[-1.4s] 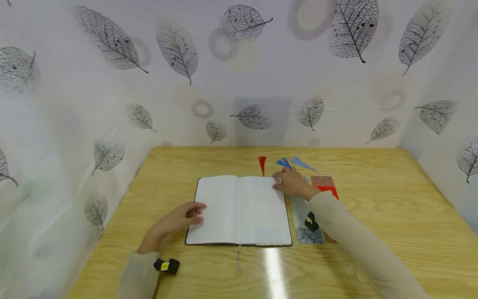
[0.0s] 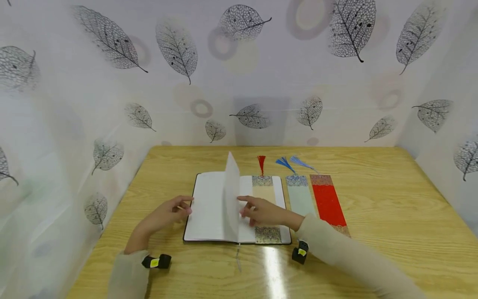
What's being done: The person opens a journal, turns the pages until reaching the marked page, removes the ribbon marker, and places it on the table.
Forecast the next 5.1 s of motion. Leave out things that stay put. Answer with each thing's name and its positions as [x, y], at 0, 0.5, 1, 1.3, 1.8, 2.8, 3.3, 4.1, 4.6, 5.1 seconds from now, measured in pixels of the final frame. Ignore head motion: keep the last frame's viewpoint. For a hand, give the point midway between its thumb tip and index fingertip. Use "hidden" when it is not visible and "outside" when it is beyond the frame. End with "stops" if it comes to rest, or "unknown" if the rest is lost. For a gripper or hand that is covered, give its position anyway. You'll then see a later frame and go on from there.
cream bookmark with red tassel: [265, 202] [265, 202] [265, 202] [265, 202] [265, 208] [282, 209] [289, 193] [354, 181] [362, 204] [357, 206]
left hand: [191, 206] [186, 197] [202, 209] [204, 212] stops
right hand: [239, 204] [228, 217] [226, 222] [227, 219] [262, 184] [278, 184] [286, 167] [362, 160] [363, 182] [357, 193]

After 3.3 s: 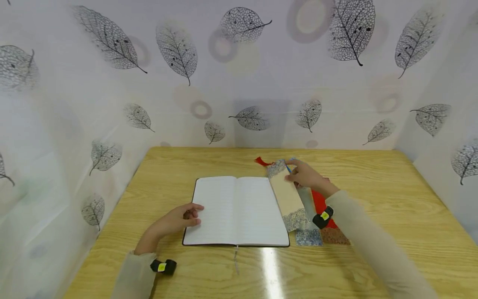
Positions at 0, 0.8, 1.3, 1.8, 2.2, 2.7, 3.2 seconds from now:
black journal with white pages: [237, 211] [237, 211] [237, 211] [237, 211] [237, 211] [237, 209] [263, 208]
cream bookmark with red tassel: [288, 195] [352, 183] [361, 207] [356, 209] stops
left hand: [202, 215] [202, 215] [202, 215] [202, 216] [201, 216] [195, 197] [254, 226]
right hand: [285, 169] [360, 162] [361, 184] [355, 195] [357, 195] [363, 183] [353, 188]

